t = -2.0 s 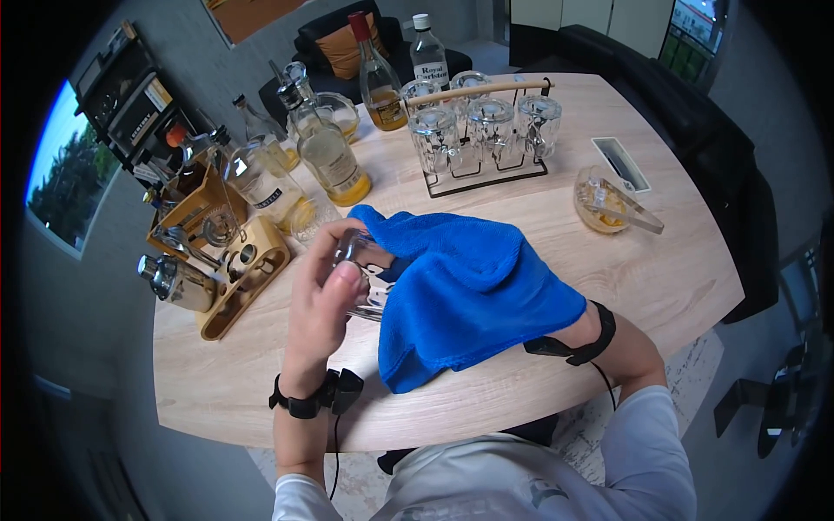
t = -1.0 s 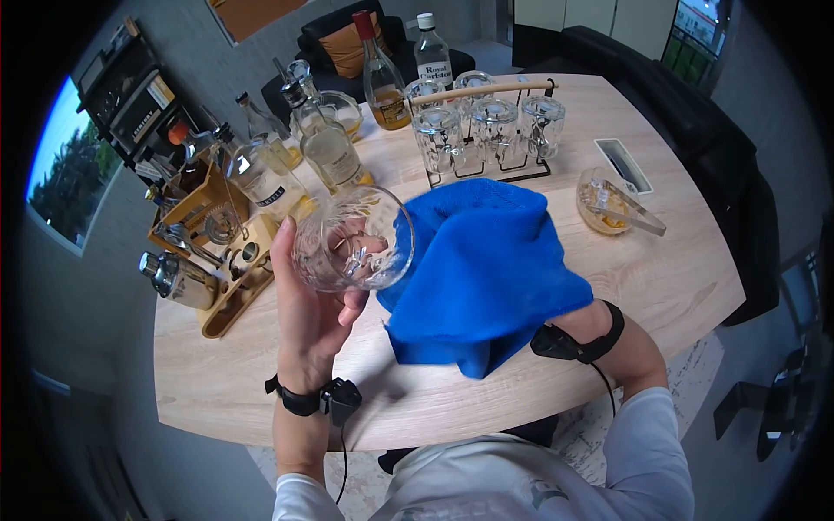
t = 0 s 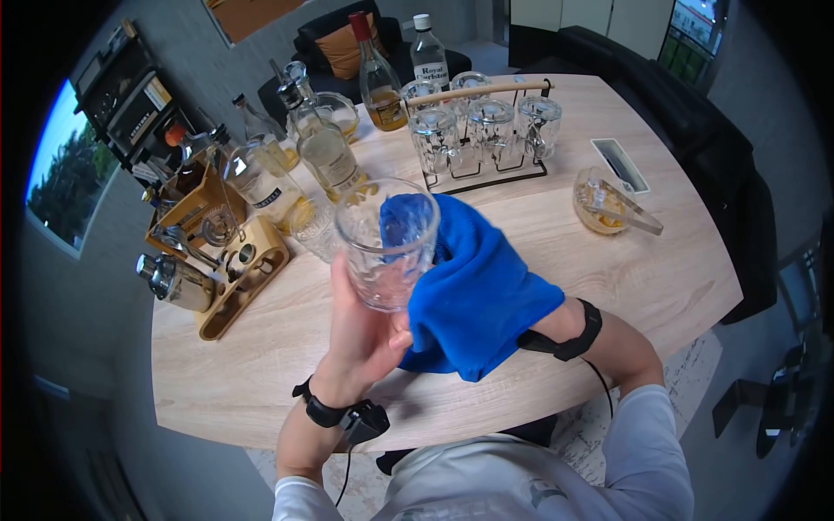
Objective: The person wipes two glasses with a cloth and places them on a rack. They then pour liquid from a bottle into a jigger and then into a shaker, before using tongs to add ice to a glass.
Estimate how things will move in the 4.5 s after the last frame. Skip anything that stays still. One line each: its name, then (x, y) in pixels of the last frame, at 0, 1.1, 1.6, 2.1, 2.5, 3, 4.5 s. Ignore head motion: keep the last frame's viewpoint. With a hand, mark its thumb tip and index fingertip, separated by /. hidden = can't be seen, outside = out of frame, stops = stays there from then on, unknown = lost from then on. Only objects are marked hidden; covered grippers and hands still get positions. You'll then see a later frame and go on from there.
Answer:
clear drinking glass: (387, 244) (419, 257) (411, 272) (408, 262) (402, 268) (386, 272) (521, 68)
blue cloth: (472, 287) (481, 293) (488, 283) (479, 296) (482, 270) (490, 245) (536, 307)
left hand: (346, 236)/(430, 240) (353, 247)/(430, 264) (344, 234)/(421, 265) (351, 245)/(409, 239) (386, 272)/(408, 248) (353, 252)/(409, 250) (526, 78)/(533, 53)
right hand: (420, 314)/(396, 281) (426, 320)/(407, 278) (442, 288)/(435, 227) (420, 299)/(418, 222) (439, 279)/(435, 225) (517, 164)/(496, 150) (550, 355)/(534, 330)

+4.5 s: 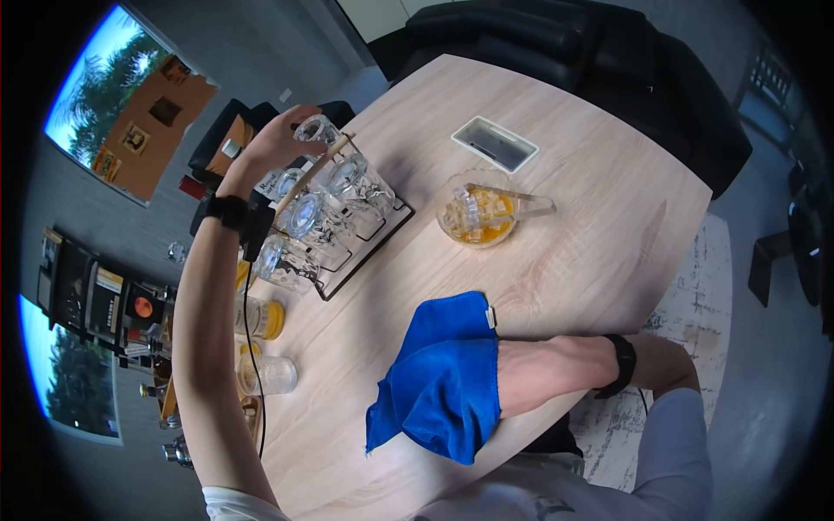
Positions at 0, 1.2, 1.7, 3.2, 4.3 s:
clear drinking glass: (319, 135) (332, 151) (327, 146) stops
blue cloth: (437, 378) (441, 376) (437, 375) (473, 300) (457, 362)
left hand: (322, 148)/(319, 112) (314, 164)/(328, 127) (290, 196)/(284, 149) (283, 514)/(271, 494) (314, 488)/(316, 484)
right hand: (471, 416)/(443, 400) (479, 410)/(446, 389) (481, 400)/(473, 389) (555, 267)/(516, 243) (515, 404)/(473, 364)

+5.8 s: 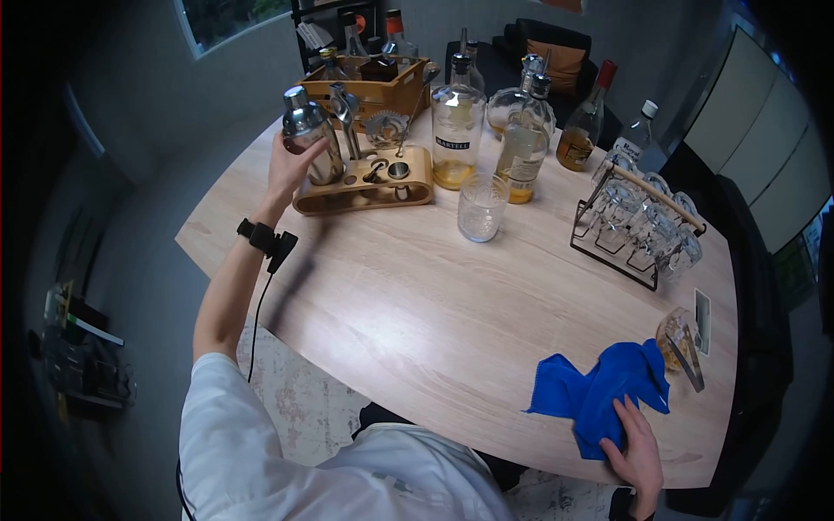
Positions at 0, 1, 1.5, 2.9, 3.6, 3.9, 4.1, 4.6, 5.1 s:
steel cocktail shaker: (313, 139) (345, 261) (341, 268) (349, 300) (349, 271) (350, 268) (350, 268) (349, 268) (407, 283)
small steel shaker cap: (296, 99) (316, 215) (313, 232) hidden (507, 263) (569, 271) (574, 276) (581, 282) (589, 290)
left hand: (329, 145)/(304, 133) (350, 293)/(329, 236) (353, 310)/(328, 252) (352, 279)/(331, 224) (350, 275)/(337, 216) (348, 274)/(335, 215) (348, 276)/(335, 216) (349, 273)/(335, 216) (402, 267)/(388, 224)

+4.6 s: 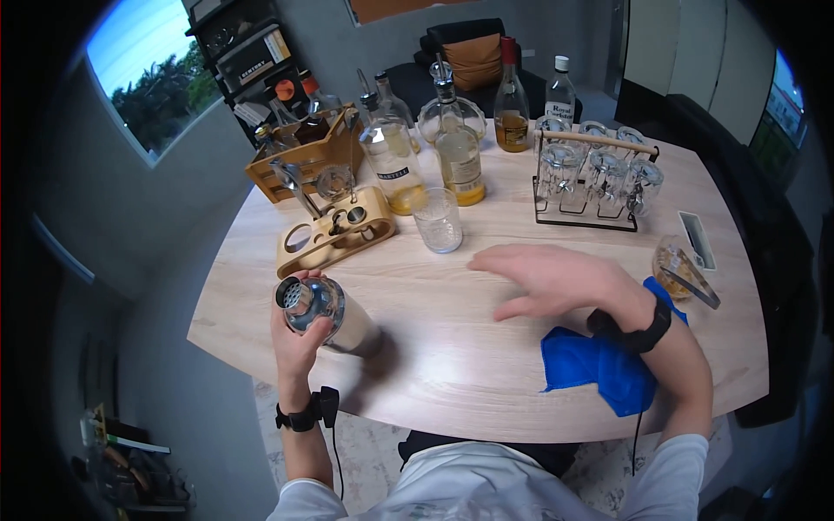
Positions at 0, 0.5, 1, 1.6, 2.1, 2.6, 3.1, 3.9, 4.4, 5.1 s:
steel cocktail shaker: (328, 314) (376, 310) (403, 284) (387, 295) (272, 306) (273, 311) stops
steel jigger: (356, 216) (356, 216) (356, 216) (356, 216) (356, 216) (356, 216) (356, 216) (357, 217) (358, 206) (362, 187)
left hand: (329, 318)/(305, 274) (368, 298)/(348, 267) (409, 279)/(386, 245) (415, 317)/(367, 267) (284, 311)/(250, 289) (287, 321)/(242, 290) (260, 367)/(221, 353) (372, 220)/(344, 218) (368, 207)/(350, 207) (349, 177)/(345, 176)
right hand: (500, 315)/(477, 262) (393, 373)/(392, 259) (415, 343)/(408, 249) (426, 351)/(406, 284) (420, 248)/(427, 181) (380, 167)/(414, 119) (382, 169)/(415, 123) (384, 166)/(416, 123) (378, 170)/(413, 121) (363, 157)/(393, 114)

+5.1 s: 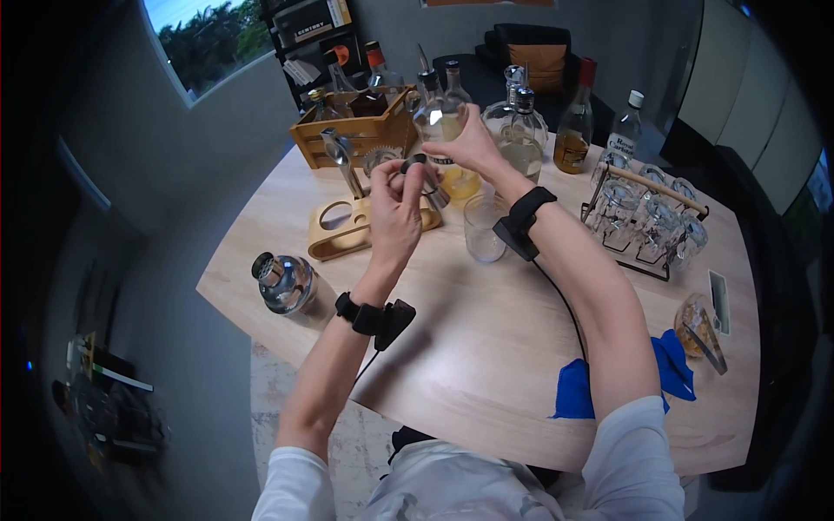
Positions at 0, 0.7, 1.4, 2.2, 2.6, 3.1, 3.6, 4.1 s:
steel jigger: (426, 182) (409, 303) (418, 338) (424, 347) (426, 348) (427, 350) (411, 378) (397, 383)
Martell bottle with pour spout: (444, 146) (511, 167) (566, 316) (574, 320) (577, 323) (558, 314) (558, 235) (553, 203)
left hand: (415, 169)/(408, 165) (408, 296)/(416, 278) (427, 362)/(419, 320) (432, 370)/(427, 329) (434, 370)/(428, 329) (433, 373)/(430, 331) (421, 402)/(417, 357) (405, 405)/(394, 364)
right hand: (426, 147)/(463, 109) (499, 148)/(527, 63) (576, 349)/(559, 276) (588, 355)/(557, 288) (590, 356)/(557, 291) (575, 350)/(571, 265) (540, 231)/(586, 170) (527, 191)/(575, 141)

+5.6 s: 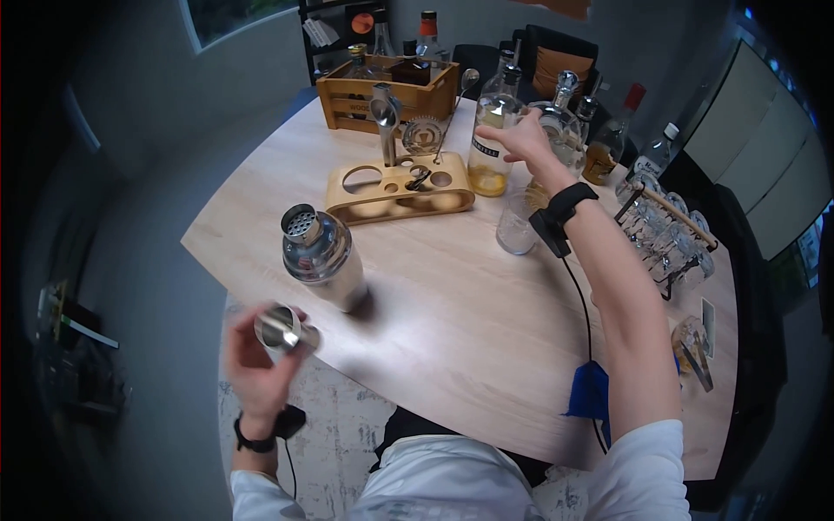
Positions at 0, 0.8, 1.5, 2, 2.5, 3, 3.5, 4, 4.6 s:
steel cocktail shaker: (325, 259) (325, 259) (340, 249) (393, 245) (395, 252) stops
steel jigger: (287, 332) (255, 211) (275, 217) (297, 234) (466, 384) (459, 365) (449, 372) (458, 362) (454, 341)
pale-labelled liquor bottle with pour spout: (563, 154) (563, 154) (563, 154) (563, 154) (563, 154) (563, 154) (563, 169) (646, 192) (618, 332)
left hand: (305, 345)/(270, 306) (256, 231)/(263, 188) (265, 235)/(288, 193) (287, 235)/(279, 185) (470, 403)/(457, 342) (456, 366)/(463, 334) (446, 373)/(448, 341) (461, 382)/(453, 338) (459, 366)/(453, 327)
right hand: (479, 129)/(540, 111) (401, 214)/(419, 145) (348, 295)/(349, 223) (400, 290)/(408, 217) (418, 299)/(424, 214) (568, 164)/(603, 150) (545, 166)/(579, 151) (635, 185)/(653, 142) (613, 361)/(620, 301)

